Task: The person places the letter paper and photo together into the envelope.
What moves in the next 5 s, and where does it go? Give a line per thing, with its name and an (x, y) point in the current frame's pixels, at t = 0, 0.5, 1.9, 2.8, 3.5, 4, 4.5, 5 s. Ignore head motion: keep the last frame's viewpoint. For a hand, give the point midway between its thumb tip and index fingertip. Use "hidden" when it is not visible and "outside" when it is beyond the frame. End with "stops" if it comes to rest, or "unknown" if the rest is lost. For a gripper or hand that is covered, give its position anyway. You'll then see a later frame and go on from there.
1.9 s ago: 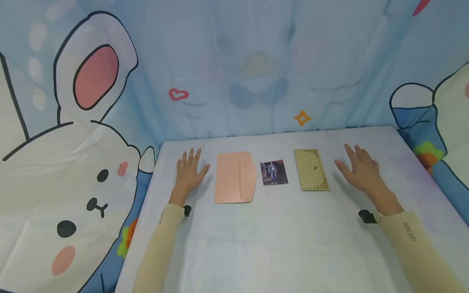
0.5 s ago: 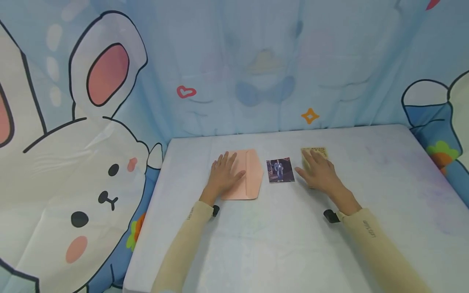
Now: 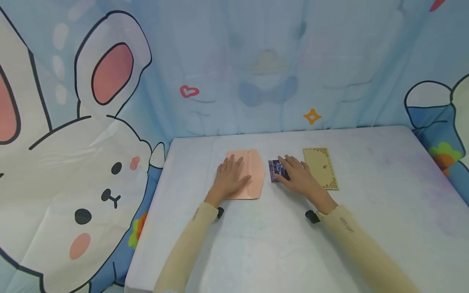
right hand: (289, 166) (268, 175) (266, 178) (267, 178) (267, 178) (267, 179) (267, 178) (273, 170)

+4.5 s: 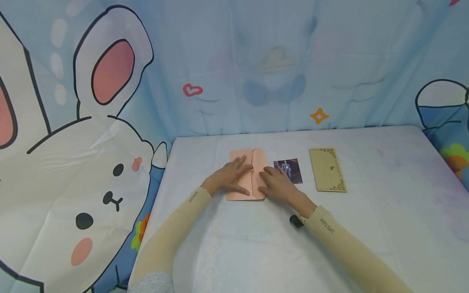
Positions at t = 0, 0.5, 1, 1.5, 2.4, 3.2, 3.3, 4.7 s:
small dark photo: (288, 171) (288, 171) (288, 171) (287, 172) (291, 171) (285, 170) (283, 170) (265, 173)
right hand: (272, 179) (278, 172) (295, 167) (302, 163) (310, 159) (305, 158) (304, 158) (285, 161)

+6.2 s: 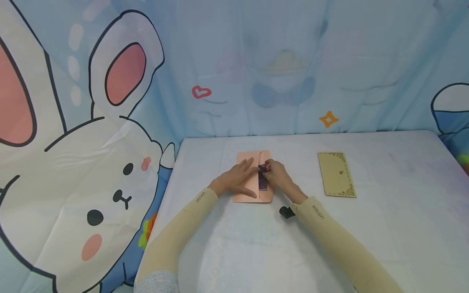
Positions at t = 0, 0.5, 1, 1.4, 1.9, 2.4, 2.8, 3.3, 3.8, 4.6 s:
right hand: (277, 167) (273, 167) (272, 167) (273, 167) (287, 167) (324, 163) (342, 164) (349, 164) (356, 164) (362, 164)

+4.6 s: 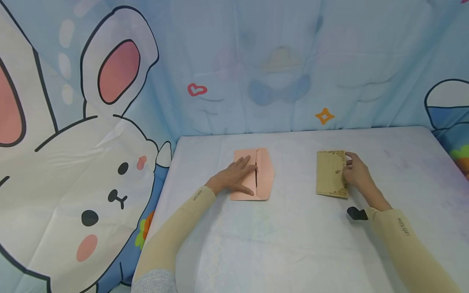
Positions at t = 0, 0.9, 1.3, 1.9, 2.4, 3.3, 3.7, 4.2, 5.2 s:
tan folded letter paper with ornate border: (331, 173) (313, 171) (304, 170) (289, 171) (277, 172) (268, 172) (263, 173) (260, 174) (257, 172)
right hand: (357, 159) (336, 156) (326, 155) (310, 155) (299, 156) (290, 157) (285, 159) (278, 161) (270, 163)

